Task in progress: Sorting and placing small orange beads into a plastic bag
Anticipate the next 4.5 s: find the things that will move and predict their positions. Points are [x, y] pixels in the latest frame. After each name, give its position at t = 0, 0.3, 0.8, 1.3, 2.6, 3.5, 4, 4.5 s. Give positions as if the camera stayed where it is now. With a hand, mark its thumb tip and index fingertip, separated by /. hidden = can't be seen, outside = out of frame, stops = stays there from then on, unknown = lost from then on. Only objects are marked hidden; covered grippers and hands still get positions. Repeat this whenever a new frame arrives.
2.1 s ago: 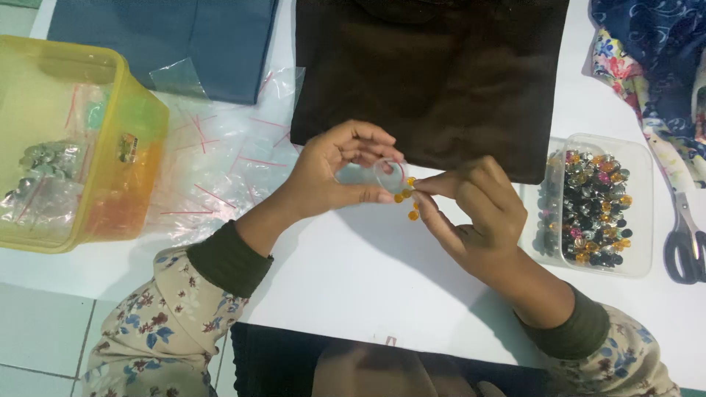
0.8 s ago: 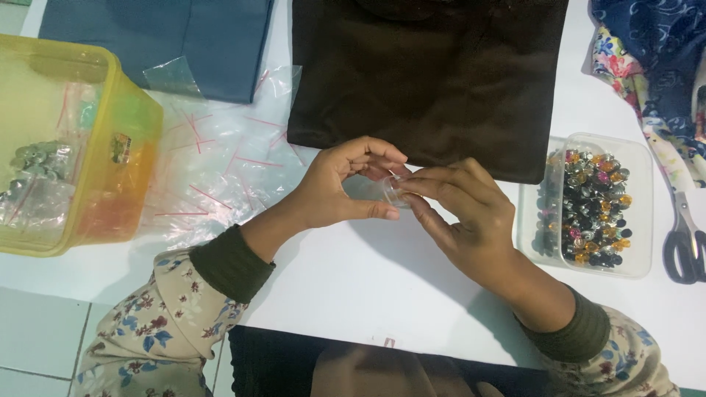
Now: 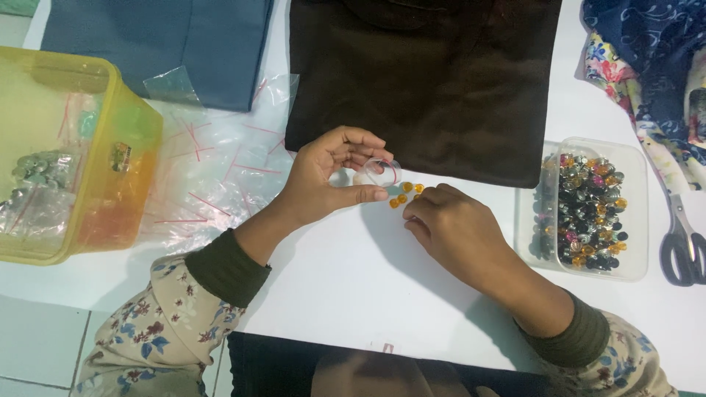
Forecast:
orange bead: [402, 198] [402, 198] [402, 198] [402, 198] [402, 198] [402, 198] [402, 198] [418, 169]
left hand: [389, 199]/[381, 144] [390, 199]/[382, 146] [389, 199]/[383, 146] [394, 204]/[387, 146] [390, 195]/[380, 140] [385, 183]/[368, 126] [389, 191]/[375, 132] [389, 192]/[374, 133]
right hand: [416, 220]/[412, 214] [413, 213]/[408, 199] [410, 203]/[408, 193] [419, 182]/[420, 169] [407, 188]/[401, 185] [414, 181]/[410, 175] [416, 173]/[412, 168] [418, 167]/[413, 160]

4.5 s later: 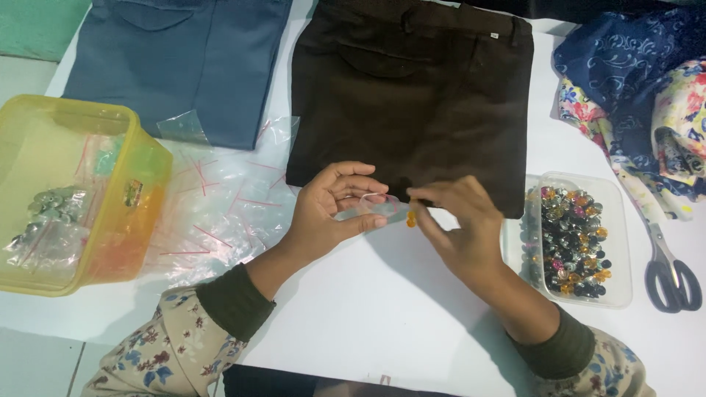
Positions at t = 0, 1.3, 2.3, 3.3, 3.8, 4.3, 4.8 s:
small clear zip bag: [373, 208] [381, 218] [384, 218] [400, 230] [385, 237] [333, 221] outside
left hand: [387, 224]/[373, 170] [396, 235]/[385, 180] [396, 234]/[384, 178] [397, 236]/[397, 211] [385, 216]/[380, 221] [307, 201]/[314, 207] outside
right hand: [414, 201]/[409, 194] [411, 218]/[411, 208] [411, 215]/[408, 205] [408, 211]/[411, 203] [398, 222]/[402, 199] [347, 222]/[348, 217] [17, 199]/outside

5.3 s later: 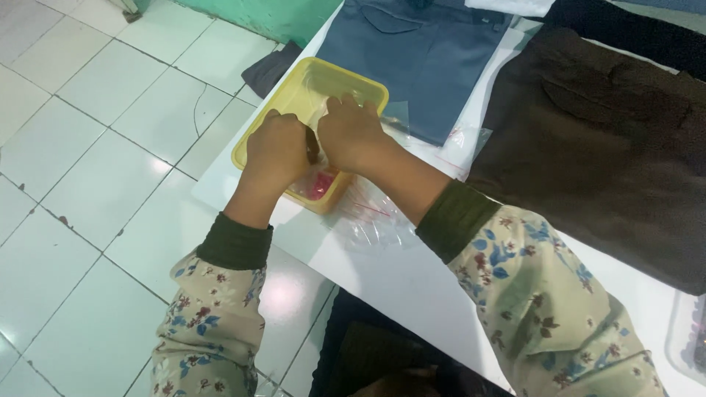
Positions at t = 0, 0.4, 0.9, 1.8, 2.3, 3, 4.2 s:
left hand: [317, 168]/[303, 138] [317, 138]/[317, 121] [593, 238]/[608, 233] outside outside outside outside
right hand: [340, 157]/[331, 140] [339, 137]/[340, 132] [638, 257]/[644, 253] outside outside outside outside

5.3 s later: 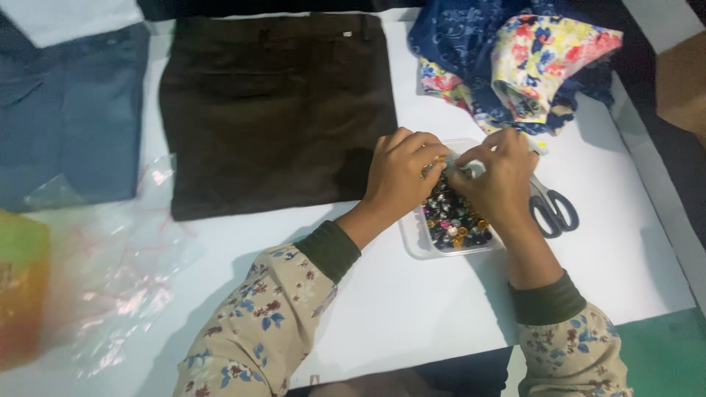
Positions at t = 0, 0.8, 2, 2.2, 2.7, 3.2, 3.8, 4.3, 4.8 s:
orange bead: hidden hidden hidden hidden hidden hidden hidden [393, 203] [302, 234]
left hand: [442, 164]/[448, 156] [306, 234]/[308, 221] [405, 232]/[415, 223] [459, 208]/[462, 199] [452, 197]/[451, 194] [451, 193]/[452, 191] [455, 190]/[460, 182] [396, 207]/[393, 198] [301, 239]/[300, 230]
right hand: [453, 172]/[465, 166] [320, 221]/[322, 221] [450, 173]/[445, 167] [480, 177]/[470, 169] [478, 190]/[467, 182] [478, 191]/[471, 183] [479, 187]/[476, 174] [442, 175]/[454, 167] [331, 242]/[331, 234]

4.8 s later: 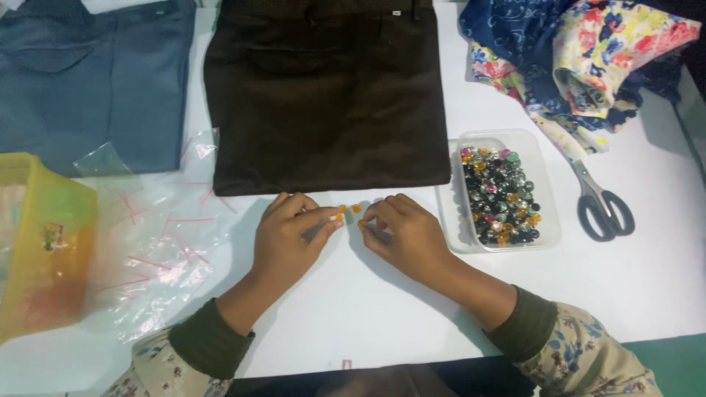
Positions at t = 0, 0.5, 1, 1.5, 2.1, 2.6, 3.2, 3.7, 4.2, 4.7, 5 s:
orange bead: hidden hidden hidden hidden hidden hidden [505, 193] [356, 213] [338, 231] stops
orange bead: hidden hidden hidden hidden [531, 220] [530, 220] [526, 190] [404, 238] [355, 229] stops
left hand: [338, 222]/[338, 212] [339, 225]/[336, 212] [364, 238]/[368, 230] [501, 228]/[501, 228] [507, 210]/[516, 206] [505, 213]/[507, 212] [507, 192]/[503, 187] [354, 216]/[353, 211] [336, 234]/[335, 228] [341, 240]/[338, 226] [382, 239]/[386, 233]
right hand: [367, 227]/[368, 219] [358, 222]/[362, 215] [384, 213]/[392, 211] [522, 184]/[518, 174] [530, 224]/[525, 220] [533, 221]/[526, 219] [527, 198]/[532, 188] [402, 242]/[406, 232] [356, 235]/[359, 225] [360, 235]/[365, 226] [413, 223]/[415, 210]

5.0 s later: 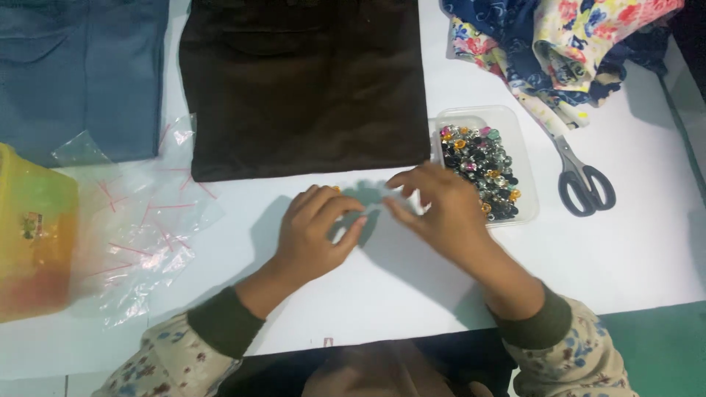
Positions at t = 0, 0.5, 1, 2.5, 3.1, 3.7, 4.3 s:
orange bead: hidden hidden hidden [355, 219] [336, 218] [328, 221] [318, 226]
orange bead: hidden hidden hidden hidden [323, 224] [316, 225] [308, 225]
left hand: [359, 217]/[363, 211] [486, 176]/[501, 169] [483, 173]/[492, 174] [326, 220]/[326, 220] [317, 225]/[320, 222] [259, 232]/[256, 223] [131, 275]/[103, 257]
right hand: [390, 200]/[391, 187] [520, 198]/[506, 182] [520, 190]/[510, 190] [357, 223]/[358, 212] [336, 224]/[339, 212] [286, 247]/[288, 242] [162, 265]/[133, 250]

